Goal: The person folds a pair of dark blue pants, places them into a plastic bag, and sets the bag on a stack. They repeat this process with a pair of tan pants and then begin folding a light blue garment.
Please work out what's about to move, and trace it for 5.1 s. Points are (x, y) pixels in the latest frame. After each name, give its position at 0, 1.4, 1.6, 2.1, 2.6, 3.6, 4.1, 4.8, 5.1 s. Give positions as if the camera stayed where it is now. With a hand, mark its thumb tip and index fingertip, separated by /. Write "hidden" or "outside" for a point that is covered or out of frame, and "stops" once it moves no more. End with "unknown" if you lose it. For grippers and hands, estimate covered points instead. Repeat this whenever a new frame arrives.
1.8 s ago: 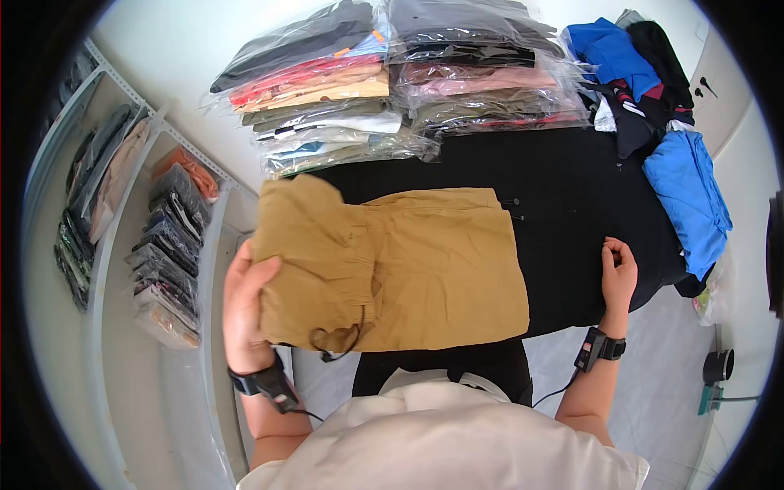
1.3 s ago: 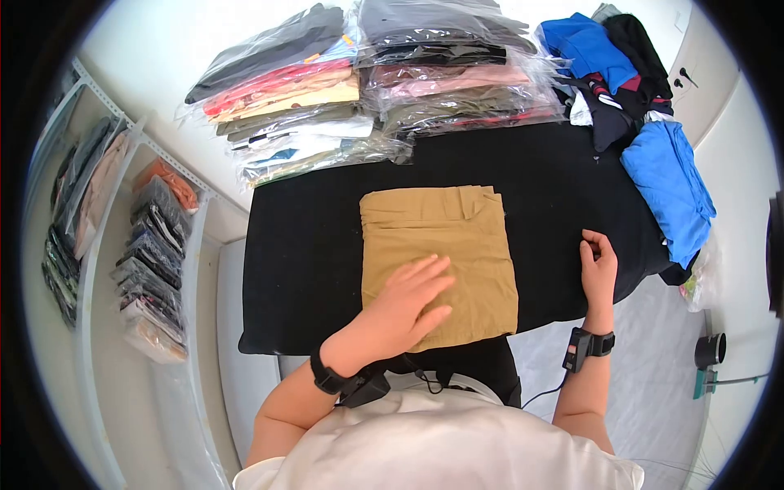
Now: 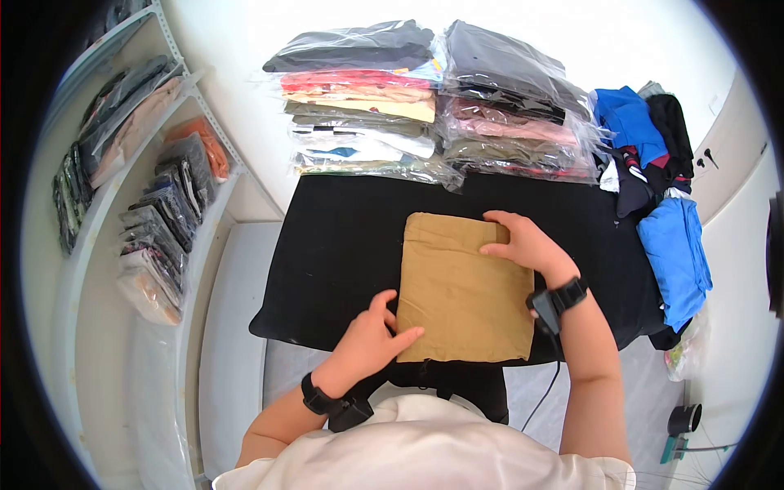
tan pants: (467, 288) (526, 246) (551, 266) stops
clear plastic bag: hidden hidden hidden (143, 374) (171, 307) (365, 286) (374, 273) (401, 263) (401, 263)
left hand: (418, 330)/(391, 290) (245, 304)/(240, 294) (197, 325)/(190, 317) (163, 341)/(151, 340) (258, 351)/(253, 352) (242, 280)/(240, 288) (292, 302)/(282, 262) (299, 288)/(299, 266) (373, 319)/(378, 300)
right hand: (487, 251)/(489, 219) (483, 270)/(496, 243) (480, 269)/(494, 244) (468, 268)/(481, 243) (498, 264)/(504, 243) (494, 267)/(494, 241) (477, 293)/(479, 279) (581, 328)/(566, 288) (586, 303)/(573, 273)

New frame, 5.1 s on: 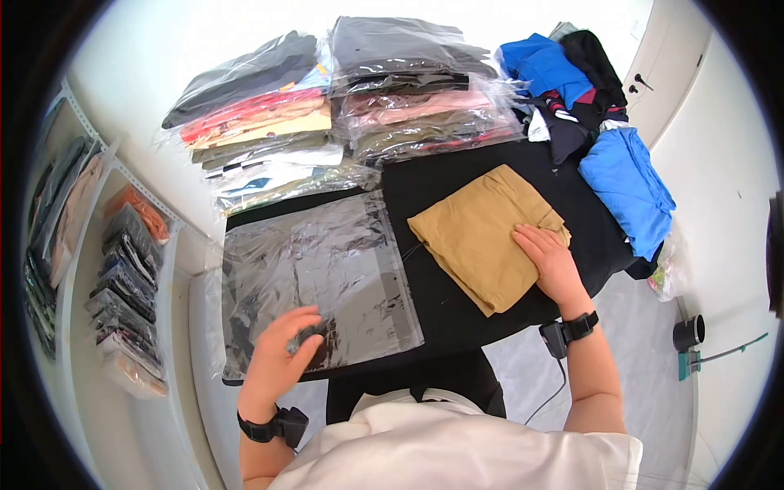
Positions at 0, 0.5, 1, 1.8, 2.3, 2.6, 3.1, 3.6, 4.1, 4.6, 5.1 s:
tan pants: (490, 238) (492, 250) (488, 245) (498, 231) (455, 202) (453, 205) (490, 215) (505, 213) (503, 233) (496, 237) (516, 277)
left hand: (317, 343)/(316, 323) (380, 353)/(383, 334) (412, 356)/(419, 331) (447, 177)/(449, 160) (380, 150)/(378, 146) (378, 151)/(376, 150) (447, 197)/(453, 173) (478, 229)/(506, 209) (483, 301)/(493, 279) (475, 278)/(435, 263) (477, 282)/(439, 258)
right hand: (539, 263)/(516, 236) (548, 272)/(521, 252) (535, 260)/(512, 237) (545, 145)/(539, 135) (483, 109)/(485, 100) (516, 237)/(532, 236) (523, 186)/(513, 194) (514, 175)/(497, 144) (558, 200)/(582, 179) (537, 218)/(528, 214) (561, 282)/(559, 263)

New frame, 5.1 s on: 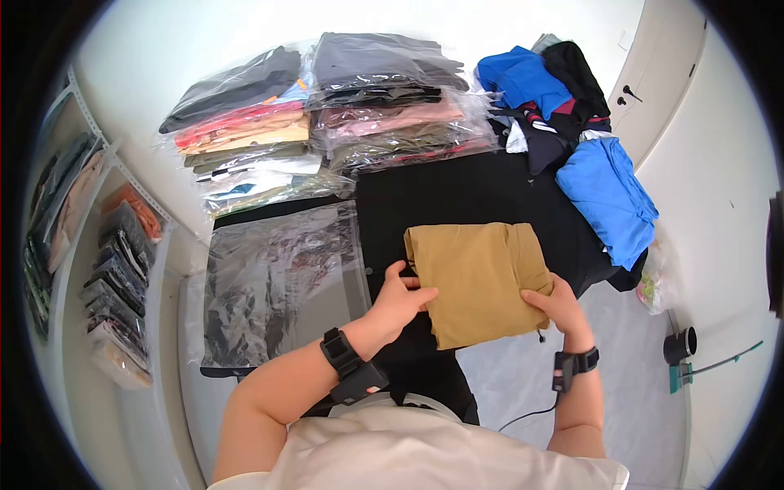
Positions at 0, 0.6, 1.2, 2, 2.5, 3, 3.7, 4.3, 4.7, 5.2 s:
tan pants: (478, 283) (475, 280) (472, 267) (457, 271) (452, 254) (434, 265) (433, 235) (339, 332) (347, 292) (338, 337)
clear plastic bag: (282, 285) (282, 285) (282, 285) (282, 285) (279, 292) (280, 289) (276, 292) (262, 283) (242, 295) (220, 295)
left hand: (437, 286)/(405, 264) (461, 306)/(438, 280) (421, 265)/(428, 262) (399, 317)/(396, 292) (333, 338)/(319, 324) (321, 334)/(316, 327) (299, 352)/(294, 335) (268, 351)/(254, 308) (280, 363)/(275, 307) (253, 325)/(235, 255)
right hand: (525, 289)/(527, 271) (499, 250)/(507, 202) (501, 246)/(497, 233) (482, 306)/(476, 259) (493, 274)/(476, 232) (443, 308)/(454, 243) (457, 270)/(442, 229) (374, 343)/(343, 314) (372, 315)/(348, 287) (362, 336)/(323, 323)

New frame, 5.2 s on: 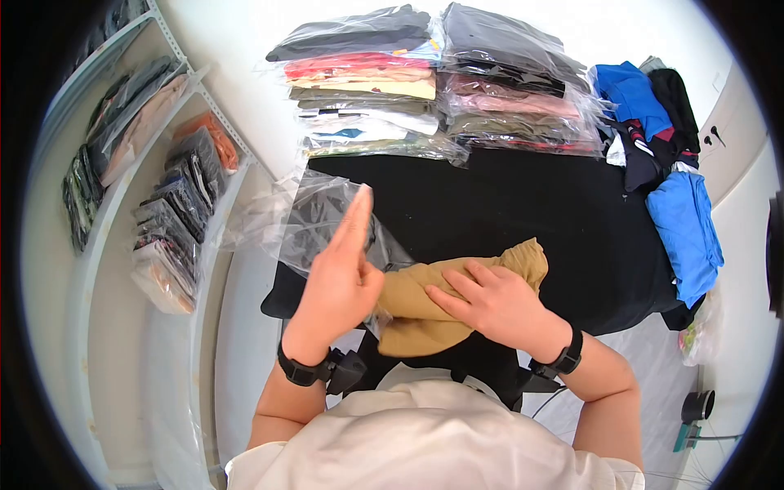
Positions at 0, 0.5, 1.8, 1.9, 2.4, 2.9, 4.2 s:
tan pants: (447, 300) (515, 302) (375, 240) (381, 241) (360, 244) (349, 243) (368, 244)
clear plastic bag: (312, 233) (339, 242) (357, 247) (357, 251) (354, 247) (346, 247) (396, 250)
left hand: (361, 270)/(363, 191) (331, 281)/(348, 199) (422, 337)/(470, 276) (406, 334)/(449, 273) (404, 345)/(447, 287) (390, 341)/(424, 282) (330, 290)/(319, 251)
right hand: (469, 305)/(438, 283) (532, 315)/(517, 273) (401, 272)/(402, 218) (424, 265)/(429, 227) (425, 234)/(419, 205) (423, 303)/(404, 269) (437, 235)/(449, 196)

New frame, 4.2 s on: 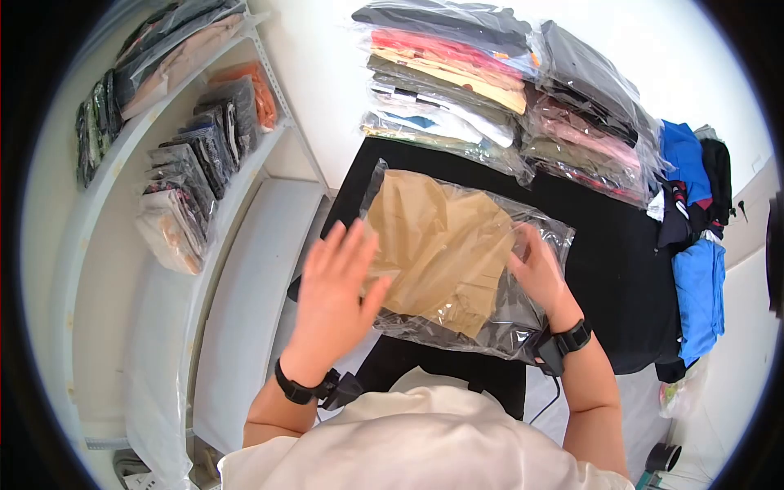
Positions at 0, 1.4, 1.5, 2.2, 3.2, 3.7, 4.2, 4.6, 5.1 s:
tan pants: (435, 251) (440, 252) (441, 251) (442, 253) (456, 252) (456, 252) (447, 259) (473, 264) (472, 267)
clear plastic bag: (456, 261) (455, 266) (454, 265) (458, 266) (492, 273) (492, 273) (480, 273) (500, 274) (489, 281)
left hand: (394, 297)/(388, 251) (439, 304)/(441, 255) (432, 295)/(434, 247) (373, 156)/(372, 159) (484, 298)/(499, 252) (498, 303)/(511, 258) (379, 274)/(353, 248) (423, 279)/(412, 275) (387, 278)/(384, 288)
right hand: (501, 255)/(519, 218) (490, 264)/(487, 230) (489, 260)/(488, 230) (497, 244)/(490, 240) (568, 253)/(575, 232) (508, 323)/(523, 284) (505, 374)/(489, 377) (493, 352)/(464, 348) (552, 287)/(534, 265)

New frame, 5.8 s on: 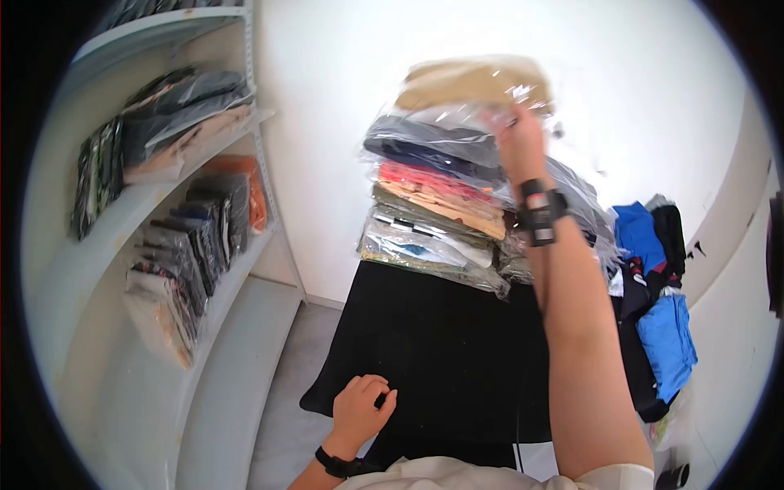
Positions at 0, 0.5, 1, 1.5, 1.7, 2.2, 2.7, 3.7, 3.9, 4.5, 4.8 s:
tan pants: (472, 86) (437, 135) stops
clear plastic bag: (475, 96) (451, 142) stops
light blue garment: (666, 343) (666, 343) (666, 343) (666, 343) (664, 342) (678, 325) (561, 371) (500, 381) (505, 378) (486, 373) (486, 375)
left hand: (393, 393)/(385, 396) (391, 392)/(385, 393) (393, 393)/(388, 395) (418, 382)/(408, 386) (419, 382)/(408, 386) (419, 382)/(406, 385) (436, 383)/(434, 365) (343, 364)/(336, 358) (369, 359)/(356, 345) (352, 321)/(349, 310) (270, 315)/(264, 306)
right hand: (502, 114)/(501, 113) (480, 158)/(466, 167) (503, 345)/(501, 343) (673, 362)/(676, 363) (678, 377)/(678, 382) (654, 344)/(654, 338) (590, 402)/(599, 384) (623, 399)/(631, 386) (631, 395)/(646, 375) (632, 356)/(629, 353) (662, 364)/(661, 358)

